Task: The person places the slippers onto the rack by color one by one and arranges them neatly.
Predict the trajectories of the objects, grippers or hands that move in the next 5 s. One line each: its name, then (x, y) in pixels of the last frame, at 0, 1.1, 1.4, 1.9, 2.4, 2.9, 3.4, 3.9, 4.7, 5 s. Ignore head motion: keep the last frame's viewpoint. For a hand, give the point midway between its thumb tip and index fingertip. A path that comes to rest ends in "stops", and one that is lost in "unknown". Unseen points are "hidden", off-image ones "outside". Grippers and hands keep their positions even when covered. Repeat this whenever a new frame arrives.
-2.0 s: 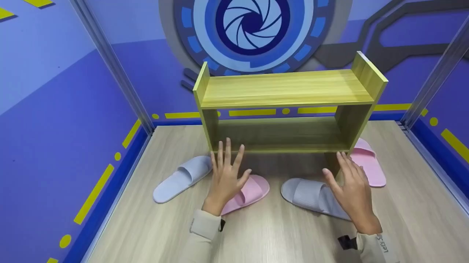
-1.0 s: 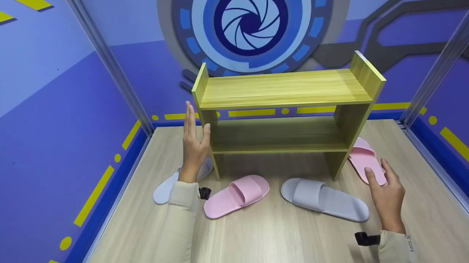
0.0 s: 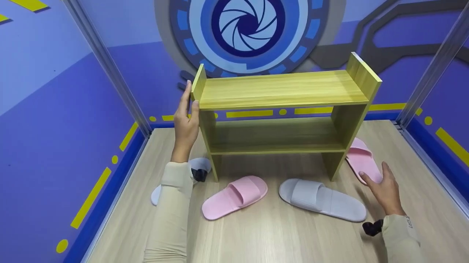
pink slipper: (363, 161) (363, 161) (363, 161) (362, 159) (362, 159) (364, 162) (365, 166) (367, 169) (374, 171) (379, 173)
right hand: (375, 170) (372, 173) (370, 173) (367, 173) (369, 174) (374, 176) (377, 178) (383, 182) (396, 185) (402, 187)

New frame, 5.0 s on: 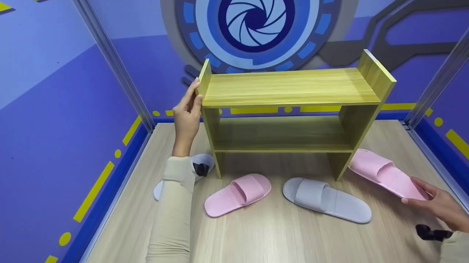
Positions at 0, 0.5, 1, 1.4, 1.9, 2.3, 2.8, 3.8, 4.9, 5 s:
pink slipper: (387, 175) (390, 180) (391, 185) (388, 190) (383, 193) (375, 187) (365, 178) (352, 161) (335, 137) (334, 133)
right hand: (409, 189) (417, 195) (419, 200) (417, 203) (409, 205) (402, 198) (395, 189) (383, 173) (371, 152) (370, 150)

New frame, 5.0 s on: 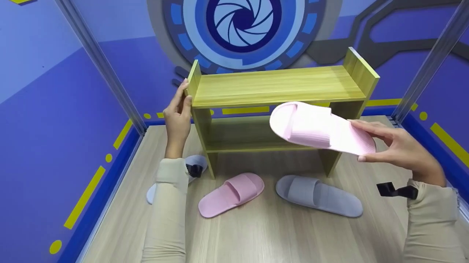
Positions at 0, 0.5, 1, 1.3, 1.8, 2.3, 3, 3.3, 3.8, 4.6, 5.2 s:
pink slipper: (322, 129) (316, 107) (315, 80) (311, 76) (307, 75) (304, 74) (301, 79) stops
left hand: (192, 93) (192, 93) (193, 92) (192, 92) (192, 93) (192, 92) (192, 93) (192, 93) (193, 92) (197, 123) (205, 157)
right hand: (358, 145) (347, 131) (337, 110) (328, 101) (318, 98) (313, 91) (310, 95) (309, 96) (311, 95) (344, 78) (373, 74)

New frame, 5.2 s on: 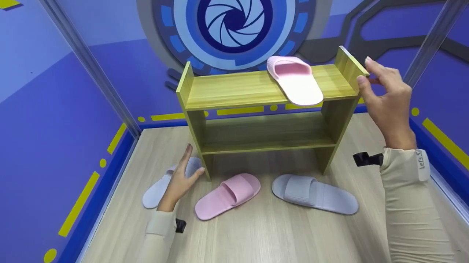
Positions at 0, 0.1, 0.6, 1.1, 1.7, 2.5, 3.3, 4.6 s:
pink slipper: (228, 197) (228, 197) (228, 197) (228, 197) (229, 196) (230, 194) (232, 186) (238, 162)
left hand: (200, 159) (202, 164) (213, 186) (214, 199) (214, 206) (216, 205) (216, 196) (217, 172)

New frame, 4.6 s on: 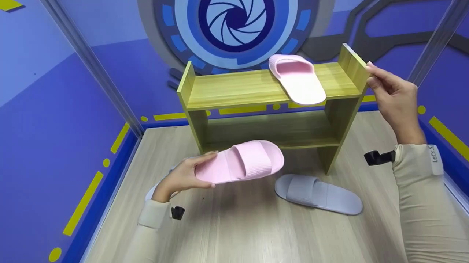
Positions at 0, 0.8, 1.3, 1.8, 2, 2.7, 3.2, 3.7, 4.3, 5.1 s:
pink slipper: (239, 163) (243, 143) (246, 124) (241, 101) (241, 94) (237, 80) (236, 86) (237, 88) (238, 89) (244, 86)
left hand: (219, 173) (220, 156) (221, 141) (220, 123) (221, 117) (222, 102) (226, 102) (226, 102) (228, 107) (238, 107)

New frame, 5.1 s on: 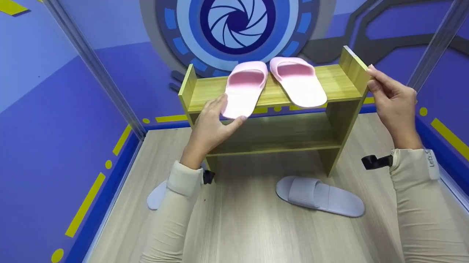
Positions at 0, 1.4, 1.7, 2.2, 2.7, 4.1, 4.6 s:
pink slipper: (245, 89) (254, 84) stops
left hand: (238, 109) (253, 105) (256, 105) (256, 105) (253, 114) (205, 165) (187, 174)

